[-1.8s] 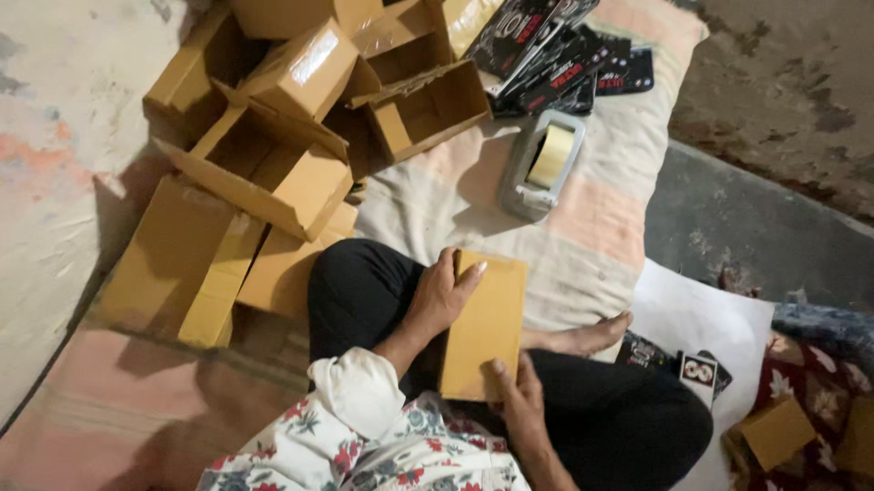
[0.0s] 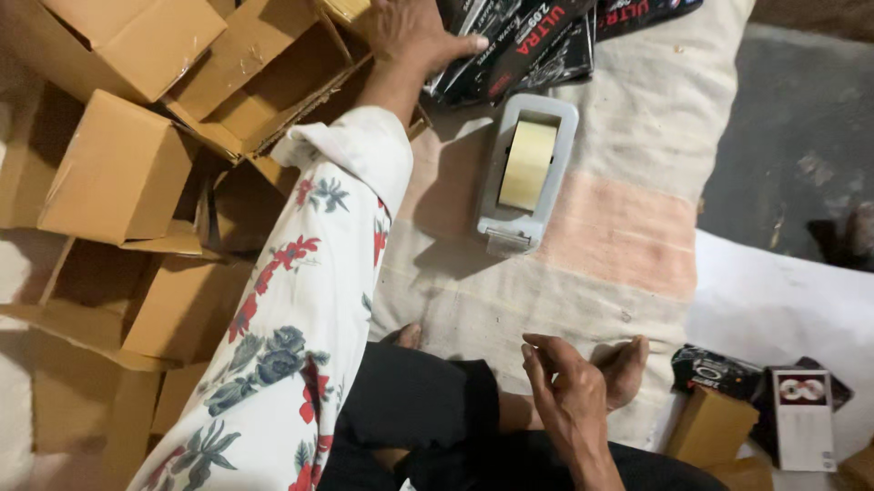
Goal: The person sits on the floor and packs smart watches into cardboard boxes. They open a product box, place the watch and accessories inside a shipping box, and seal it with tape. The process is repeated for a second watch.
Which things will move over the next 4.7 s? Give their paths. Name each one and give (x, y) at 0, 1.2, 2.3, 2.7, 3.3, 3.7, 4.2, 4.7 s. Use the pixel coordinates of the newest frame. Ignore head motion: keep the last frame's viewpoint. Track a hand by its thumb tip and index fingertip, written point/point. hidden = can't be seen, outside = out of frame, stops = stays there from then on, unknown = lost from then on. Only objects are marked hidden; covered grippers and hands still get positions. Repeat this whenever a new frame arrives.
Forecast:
black ULTRA watch box lid: hidden (503, 326) hidden hidden (432, 337) (439, 310) (409, 311) (417, 325)
white box tray with smart watch: hidden hidden (479, 324) (478, 333) (447, 329) (447, 345) (441, 347) (433, 349)
right hand: (527, 350)/(529, 335) (560, 329)/(566, 311) (517, 338)/(518, 313) (514, 344)/(505, 324) (461, 343)/(462, 324) (457, 342)/(443, 322) (423, 369)/(401, 330) (442, 358)/(411, 347)

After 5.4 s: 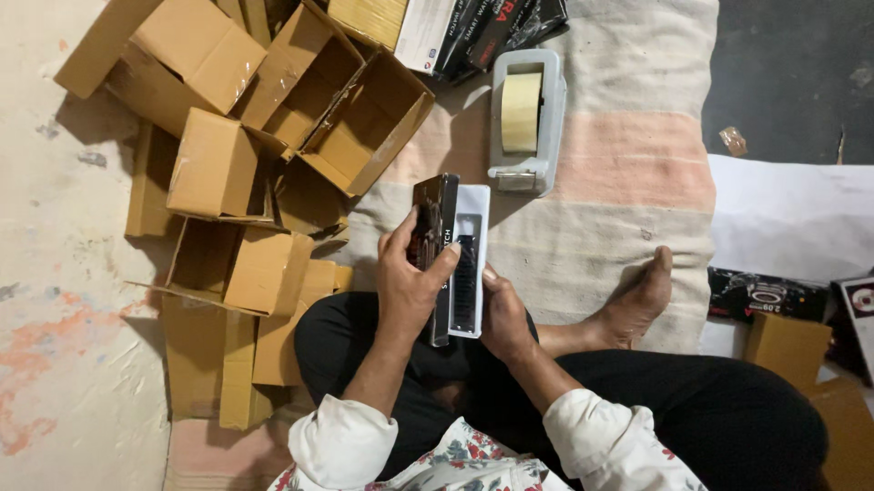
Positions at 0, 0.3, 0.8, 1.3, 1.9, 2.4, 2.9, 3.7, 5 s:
black ULTRA watch box lid: (436, 256) (397, 251) (363, 241) (398, 218) (404, 198) stops
white box tray with smart watch: (468, 261) (476, 252) (493, 237) (560, 214) (515, 216) (514, 226) (515, 226) (557, 256) (519, 307)
left hand: (456, 252)/(419, 212) (418, 236)/(427, 215) (411, 226)/(423, 214) (464, 196)/(437, 188) (466, 200)/(468, 198) (450, 186)/(461, 209) (450, 186)/(462, 208) (489, 209)/(502, 228) (522, 226)/(532, 224)
right hand: (488, 273)/(456, 260) (509, 267)/(476, 255) (496, 284)/(487, 256) (533, 261)/(538, 239) (616, 233)/(582, 207) (578, 248)/(580, 228) (578, 247)/(580, 230) (475, 298)/(498, 229) (535, 243)/(546, 215)

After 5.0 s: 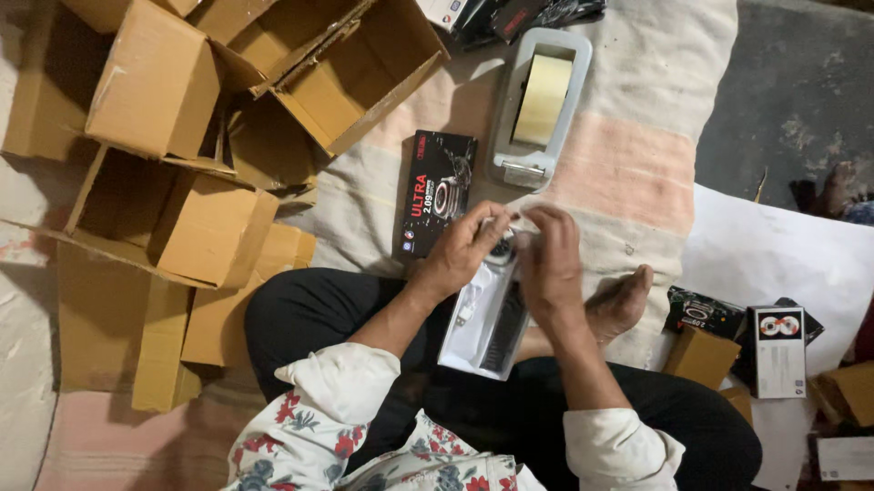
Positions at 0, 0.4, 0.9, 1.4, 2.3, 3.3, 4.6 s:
white box tray with smart watch: (489, 303) (473, 250) (513, 247) (550, 236) (549, 204) (547, 204) (541, 207)
left hand: (508, 220)/(513, 218) (447, 175)/(466, 186) (452, 173)/(488, 178) (488, 198)/(503, 208) (437, 181)/(423, 178) (442, 174)/(444, 179) (455, 176)/(476, 196)
right hand: (514, 239)/(530, 211) (435, 330)/(451, 279) (542, 274)/(545, 272) (601, 237)/(643, 216) (612, 238)/(600, 232) (615, 234)/(601, 226) (559, 239)/(584, 224)

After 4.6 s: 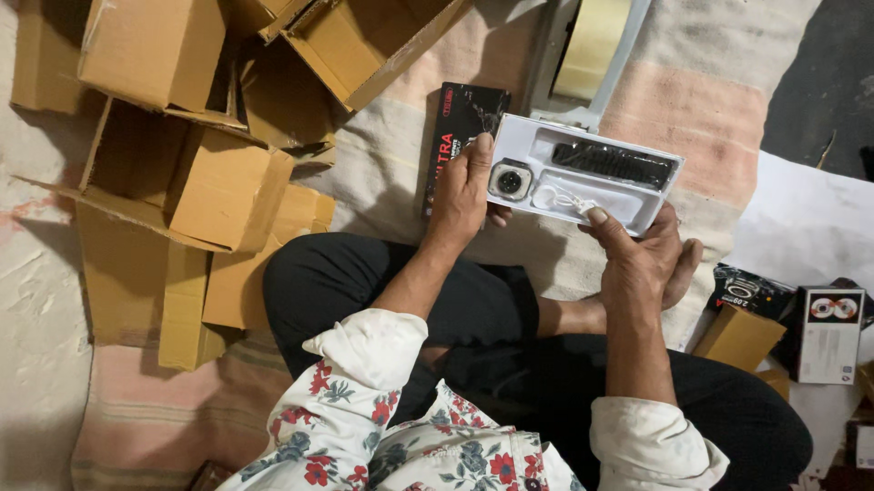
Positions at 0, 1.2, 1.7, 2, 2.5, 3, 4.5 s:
black ULTRA watch box lid: (462, 143) (467, 145) (500, 170) (532, 195) (526, 203) (547, 222) (490, 217)
white box tray with smart watch: (582, 176) (545, 229) (574, 192) (567, 205) (546, 247) (523, 292) hidden
left hand: (486, 141)/(508, 163) (478, 169)/(425, 125) (514, 187)/(473, 120) (547, 215)/(503, 140) (564, 229)/(504, 146) (552, 252)/(526, 162) (464, 158)/(466, 163)
right hand: (600, 213)/(630, 196) (585, 219)/(583, 229) (606, 205)/(590, 200) (564, 215)/(556, 224) (566, 242)/(520, 211) (574, 232)/(544, 197) (518, 242)/(508, 216)

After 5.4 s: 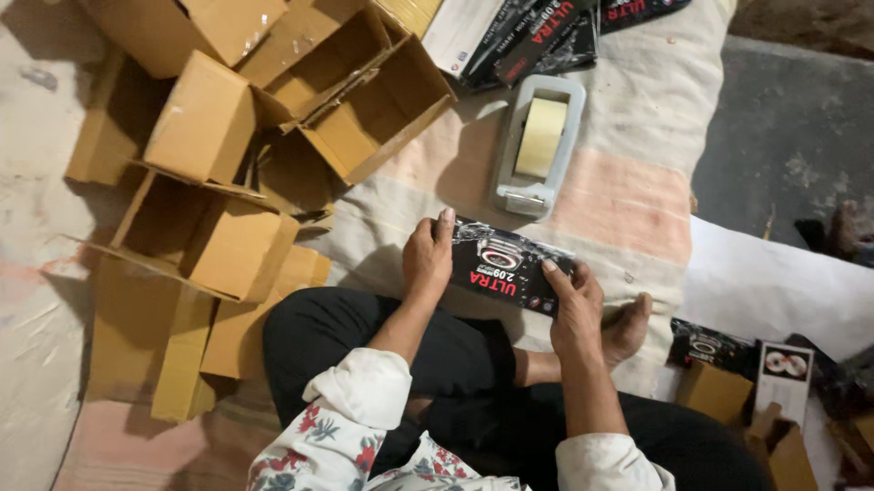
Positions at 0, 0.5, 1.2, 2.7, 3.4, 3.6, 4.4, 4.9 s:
black ULTRA watch box lid: (509, 267) (503, 268) (508, 254) (607, 282) (595, 361) (538, 349) (519, 274) (505, 274)
open brown cardboard shipping box: (380, 109) (380, 109) (380, 109) (424, 168) (481, 296) (505, 285) (527, 273) (518, 277)
left hand: (449, 209)/(443, 232) (403, 167)/(413, 185) (428, 172)/(433, 185) (408, 202)/(412, 216) (463, 311)/(469, 329) (476, 298)/(499, 323) (499, 294)/(509, 311) (496, 297)/(507, 313)
right hand: (550, 264)/(553, 253) (546, 269)/(548, 264) (554, 267)/(555, 260) (676, 288)/(677, 284) (625, 405)/(665, 392) (571, 365)/(597, 347) (548, 289)/(573, 291) (537, 281)/(559, 283)

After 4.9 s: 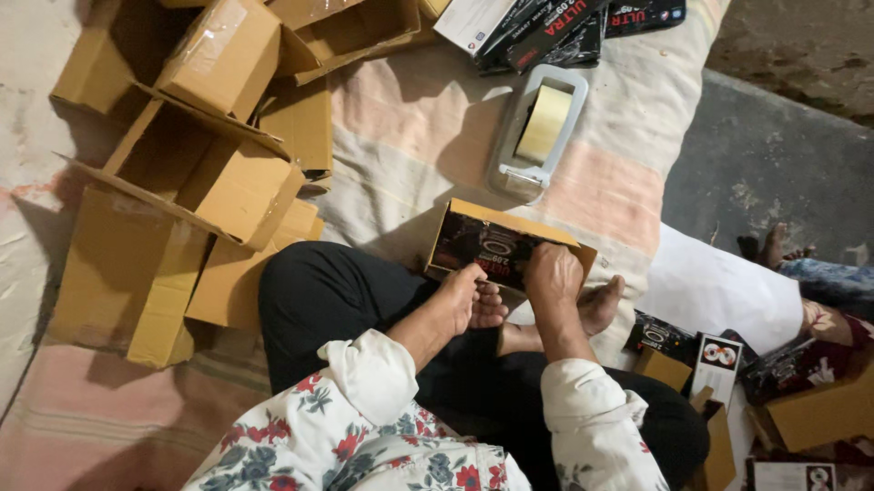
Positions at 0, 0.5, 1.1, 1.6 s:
left hand: (485, 274)/(495, 289) (480, 268)/(466, 232) (479, 223)/(464, 209) (515, 271)/(500, 218)
right hand: (525, 261)/(545, 265) (559, 281)/(575, 274) (521, 292)/(542, 247) (511, 285)/(558, 231)

